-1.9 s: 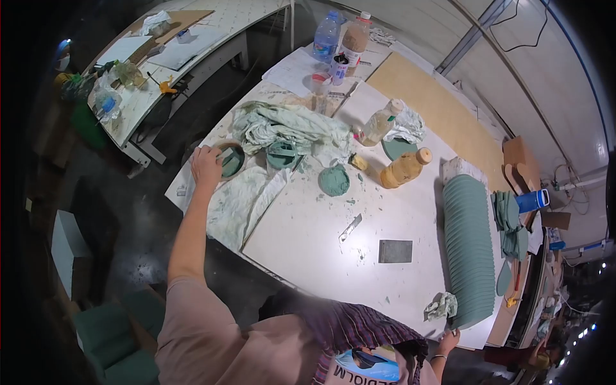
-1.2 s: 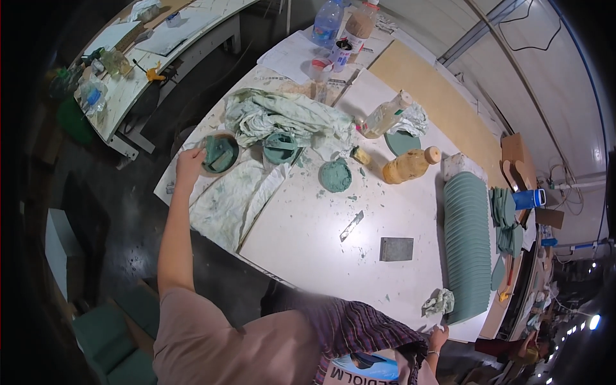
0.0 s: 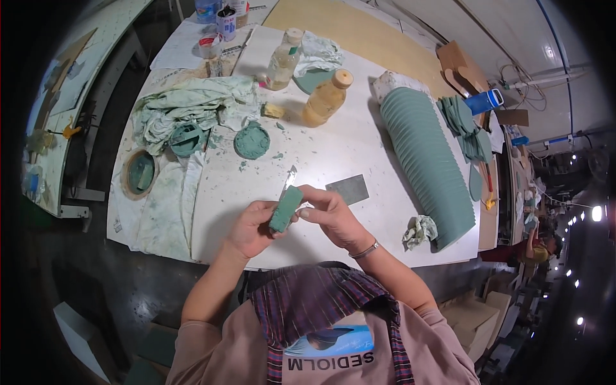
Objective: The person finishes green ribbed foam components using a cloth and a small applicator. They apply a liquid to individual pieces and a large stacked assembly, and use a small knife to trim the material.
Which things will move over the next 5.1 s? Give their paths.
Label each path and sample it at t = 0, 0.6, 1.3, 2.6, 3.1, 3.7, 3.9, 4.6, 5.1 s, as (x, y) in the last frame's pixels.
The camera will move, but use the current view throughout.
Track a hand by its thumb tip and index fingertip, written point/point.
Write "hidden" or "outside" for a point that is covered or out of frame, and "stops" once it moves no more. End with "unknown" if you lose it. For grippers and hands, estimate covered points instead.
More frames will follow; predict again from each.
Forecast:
green sponge applicator block: (286, 209) (332, 202) (336, 212) (320, 228) stops
clear bottle with green label: (283, 61) (283, 61) (230, 97) (111, 192) stops
left hand: (271, 204)/(291, 205) (271, 147)/(277, 143) (248, 121)/(230, 97) (97, 209)/(96, 191) (95, 204)/(97, 192) (94, 200)/(96, 187) (93, 198)/(96, 186) stops
right hand: (301, 215)/(288, 199) (337, 206)/(328, 186) (344, 213)/(334, 205) (327, 227)/(316, 219) stops

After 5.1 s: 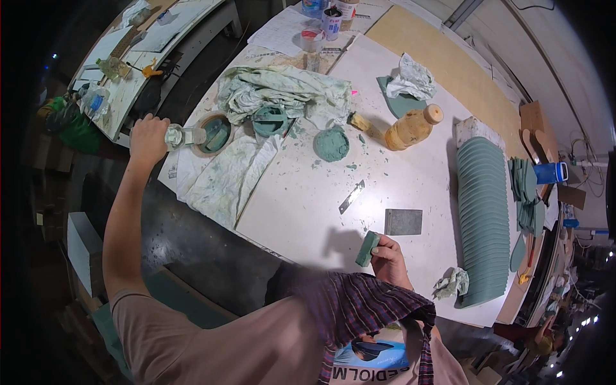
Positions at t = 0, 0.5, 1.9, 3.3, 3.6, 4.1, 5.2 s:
clear bottle with green label: (177, 136) (177, 136) (176, 138) (186, 140) (193, 147) (181, 148) (174, 142)
left hand: (159, 135)/(163, 128) (159, 135)/(163, 130) (158, 137)/(162, 133) (175, 162)/(172, 143) (179, 166)/(177, 147) (165, 156)/(167, 145) (156, 143)/(159, 138)

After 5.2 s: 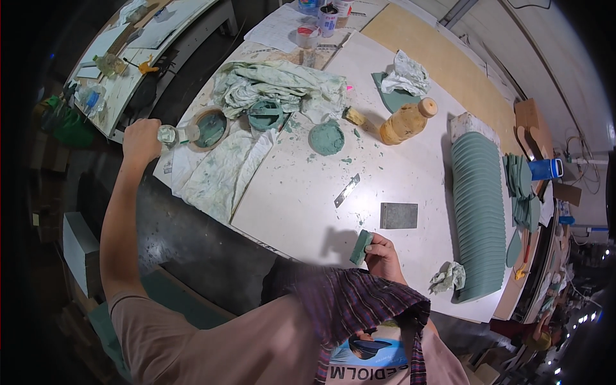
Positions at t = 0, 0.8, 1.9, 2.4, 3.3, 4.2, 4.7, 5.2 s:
green sponge applicator block: (361, 247) (361, 247) (358, 247) (375, 248) (369, 217) (327, 152) (312, 145) (307, 141)
clear bottle with green label: (170, 135) (177, 134) (178, 123) (360, 68) (384, 78) stops
paste-covered metal blade: (265, 113) (265, 113) hidden hidden (259, 115) (296, 141) (295, 138) (293, 136)
left hand: (152, 137)/(155, 132) (158, 135)/(161, 131) (181, 138)/(180, 120) (362, 83)/(355, 56) (243, 120)/(241, 109) (278, 150)/(280, 146) stops
right hand: (366, 246)/(361, 241) (366, 247)/(360, 241) (364, 247)/(358, 242) (380, 250)/(375, 242) (378, 219)/(368, 209) (338, 147)/(327, 147) (321, 140)/(313, 142) (317, 134)/(306, 136)

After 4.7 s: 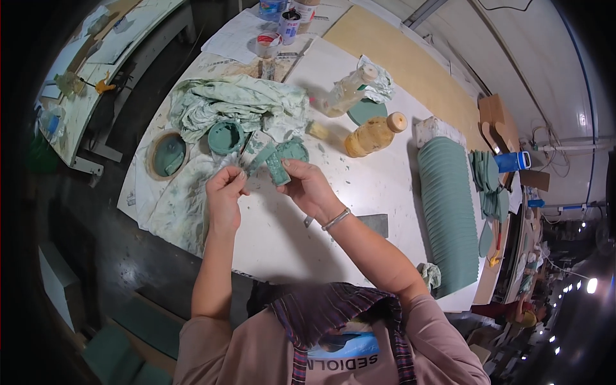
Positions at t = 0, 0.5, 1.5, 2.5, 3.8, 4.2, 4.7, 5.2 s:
green sponge applicator block: (276, 167) (271, 163) (270, 167) (279, 174) (415, 230) (447, 223) (455, 206) (452, 205)
paste-covered metal blade: (258, 161) (256, 160) (224, 137) (228, 138) hidden hidden hidden hidden
small crumpled cloth: (429, 275) (429, 275) (429, 275) (429, 275) (437, 288) (471, 299) (456, 295) (452, 295)
left hand: (243, 174)/(244, 172) (243, 171)/(244, 172) (213, 152)/(212, 153) (265, 184)/(271, 179) (412, 237)/(411, 229) (445, 230)/(444, 222) (453, 211)/(454, 206) (450, 211)/(450, 206)
right hand: (285, 161)/(276, 163) (280, 155)/(269, 158) (280, 164)/(269, 159) (289, 171)/(277, 162) (420, 285)/(421, 284) (457, 297)/(463, 293) (439, 294)/(448, 290) (436, 295)/(445, 291)

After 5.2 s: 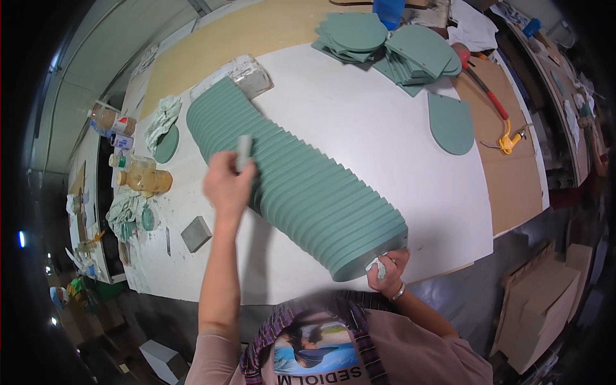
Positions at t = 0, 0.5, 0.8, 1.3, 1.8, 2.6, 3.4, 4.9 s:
green sponge applicator block: (244, 153) (276, 128) (220, 146) (237, 129) (232, 110) (241, 120) (215, 146) (243, 120)
left hand: (247, 162)/(236, 159) (275, 137)/(262, 134) (225, 151)/(215, 152) (239, 139)/(229, 133) (238, 121)/(230, 116) (233, 131)/(235, 115) (212, 158)/(207, 144) (239, 132)/(236, 118)

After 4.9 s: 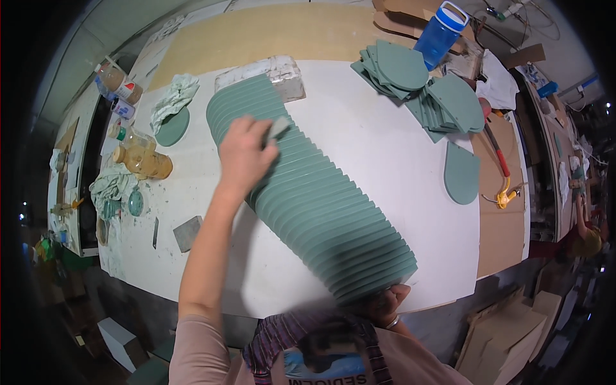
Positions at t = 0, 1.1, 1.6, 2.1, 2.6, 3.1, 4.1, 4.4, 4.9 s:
green sponge applicator block: (276, 130) (229, 169) (222, 189) (224, 177) (232, 168) (225, 174) (231, 167) (229, 165) (227, 174)
left hand: (269, 142)/(269, 125) (232, 176)/(226, 166) (225, 194)/(219, 184) (220, 188)/(218, 172) (228, 178)/(226, 162) (223, 183)/(221, 167) (228, 181)/(222, 168) (229, 173)/(224, 158) (231, 180)/(224, 170)

